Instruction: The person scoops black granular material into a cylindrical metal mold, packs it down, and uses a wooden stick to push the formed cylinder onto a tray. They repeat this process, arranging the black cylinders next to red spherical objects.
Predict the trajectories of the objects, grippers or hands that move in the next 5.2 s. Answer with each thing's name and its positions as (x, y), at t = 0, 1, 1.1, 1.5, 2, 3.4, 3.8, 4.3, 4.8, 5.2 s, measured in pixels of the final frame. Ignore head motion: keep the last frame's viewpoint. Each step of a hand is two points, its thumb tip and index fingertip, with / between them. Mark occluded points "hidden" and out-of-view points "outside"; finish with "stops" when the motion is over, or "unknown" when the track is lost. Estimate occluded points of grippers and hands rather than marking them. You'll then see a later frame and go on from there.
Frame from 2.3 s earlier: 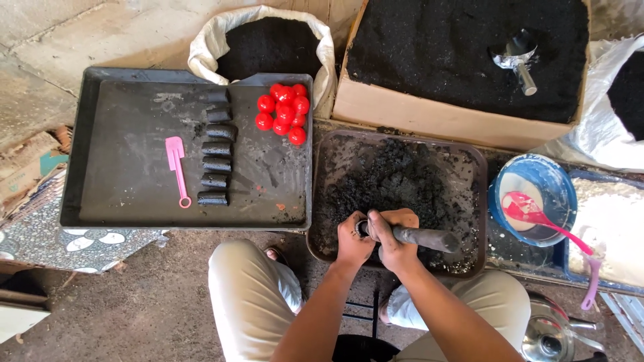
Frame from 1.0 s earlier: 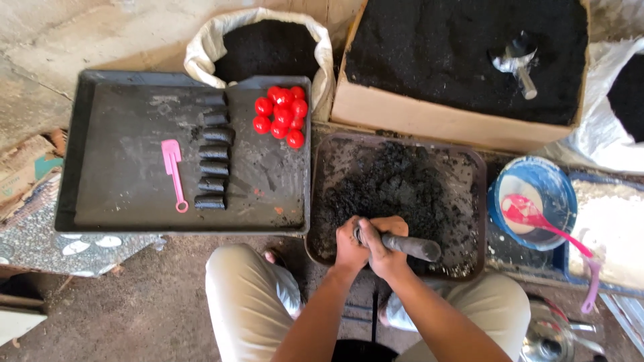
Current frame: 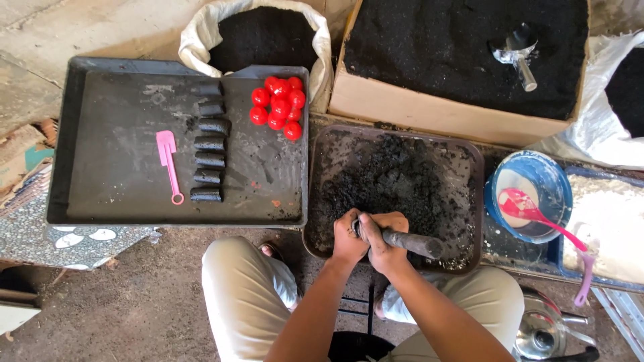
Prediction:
cylindrical metal mold: (357, 227) (357, 228) (358, 227) (353, 229) (358, 230) (361, 230) (321, 215) (283, 204) (279, 201) (278, 201)
dark wooden stick: (397, 238) (408, 231) (410, 232) (393, 241) (405, 242) (454, 339) (373, 319) (335, 287) (323, 288) (318, 288)
left hand: (369, 223)/(363, 225) (366, 225)/(363, 226) (367, 226)/(363, 226) (366, 224)/(360, 230) (368, 228)/(363, 229) (354, 218)/(369, 224) (307, 205)/(326, 205) (270, 184)/(274, 200) (264, 181)/(275, 193) (262, 181)/(275, 192)
right hand: (361, 213)/(381, 245) (368, 208)/(387, 240) (369, 211)/(385, 241) (358, 214)/(378, 246) (368, 215)/(390, 247) (418, 314)/(417, 298) (379, 317)/(364, 302) (332, 285)/(330, 264) (327, 288)/(324, 266) (319, 286)/(317, 264)

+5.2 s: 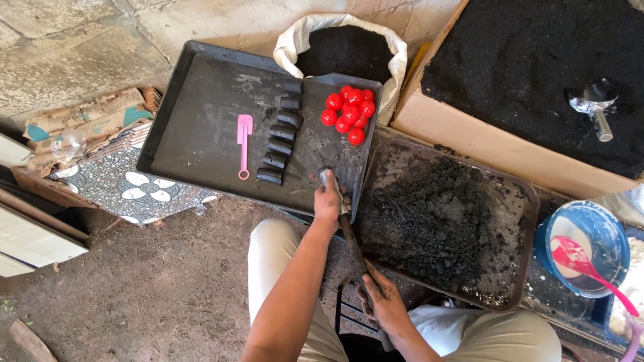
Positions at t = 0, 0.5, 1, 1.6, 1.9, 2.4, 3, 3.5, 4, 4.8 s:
cylindrical metal mold: (335, 193) (335, 196) (342, 199) (360, 198) (365, 210) (351, 206) (383, 216) (445, 251) (398, 253) hidden
dark wooden stick: (365, 276) (361, 266) (366, 272) (412, 290) (416, 251) (378, 201) (370, 204) stops
left hand: (328, 171)/(332, 186) (327, 172)/(336, 188) (334, 177)/(336, 192) (351, 175)/(355, 192) (358, 193)/(358, 198) (353, 191)/(331, 196) (393, 201)/(369, 209) (380, 229)/(370, 228) (371, 239)/(365, 230) (321, 155)/(323, 144)
right hand: (362, 276)/(361, 258) (356, 260)/(355, 244) (362, 264)/(362, 249) (428, 330)/(425, 307) (414, 270)/(417, 251) (369, 219)/(378, 216) (413, 228)/(407, 219) (442, 265)/(451, 249) (399, 264)/(410, 249) (325, 176)/(345, 174)

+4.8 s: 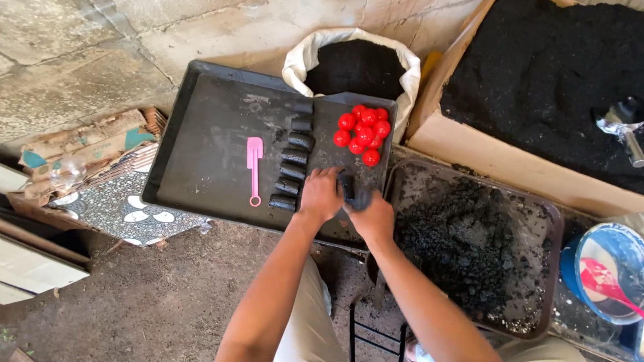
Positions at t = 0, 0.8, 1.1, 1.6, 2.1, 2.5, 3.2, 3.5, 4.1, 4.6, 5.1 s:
cylindrical metal mold: hidden (427, 285) (427, 285) (427, 285) (427, 285) (427, 285) (443, 291) (441, 278) (431, 260) stops
black charcoal cylinder: (345, 185) (346, 185) (339, 174) (332, 154) stops
left hand: (340, 182)/(341, 170) (338, 186)/(341, 169) (324, 185)/(317, 161) (324, 169)/(314, 143) (327, 177)/(319, 153) (401, 244)/(398, 228) (427, 295)/(436, 275) (445, 286)/(441, 266) (439, 266)/(430, 247) stops
right hand: (346, 205)/(365, 201) (342, 210)/(342, 204) (341, 194)/(348, 185) (332, 175)/(341, 160) (348, 178)/(353, 170) (426, 254)/(430, 250) (442, 305)/(450, 282) (468, 295)/(475, 280) (485, 281)/(492, 274) (474, 243)/(488, 219) (470, 237)/(486, 222)

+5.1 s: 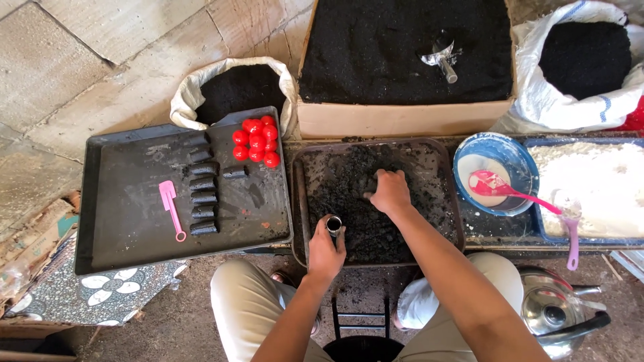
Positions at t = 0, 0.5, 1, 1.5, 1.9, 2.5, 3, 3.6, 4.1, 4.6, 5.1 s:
right hand: (368, 196)/(378, 178) (367, 195)/(371, 167) (376, 183)/(385, 170) (379, 185)/(389, 167) (387, 183)/(397, 168) (368, 217)/(400, 188) (379, 225)/(383, 206) (343, 222)/(342, 207) (335, 233)/(335, 220) (341, 224)/(337, 219) (382, 192)/(387, 182)

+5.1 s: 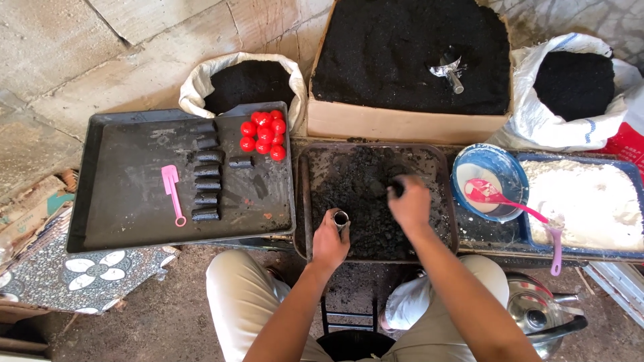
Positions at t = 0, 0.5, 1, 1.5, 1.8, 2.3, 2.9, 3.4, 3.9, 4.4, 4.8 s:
right hand: (386, 190)/(391, 181) (397, 184)/(403, 174) (393, 201)/(396, 192) (397, 201)/(398, 195) (395, 194)/(398, 189) (345, 222)/(343, 213) (343, 228)/(341, 223) (371, 206)/(367, 202) (388, 223)/(392, 209) (387, 209)/(392, 201) (343, 223)/(342, 214)

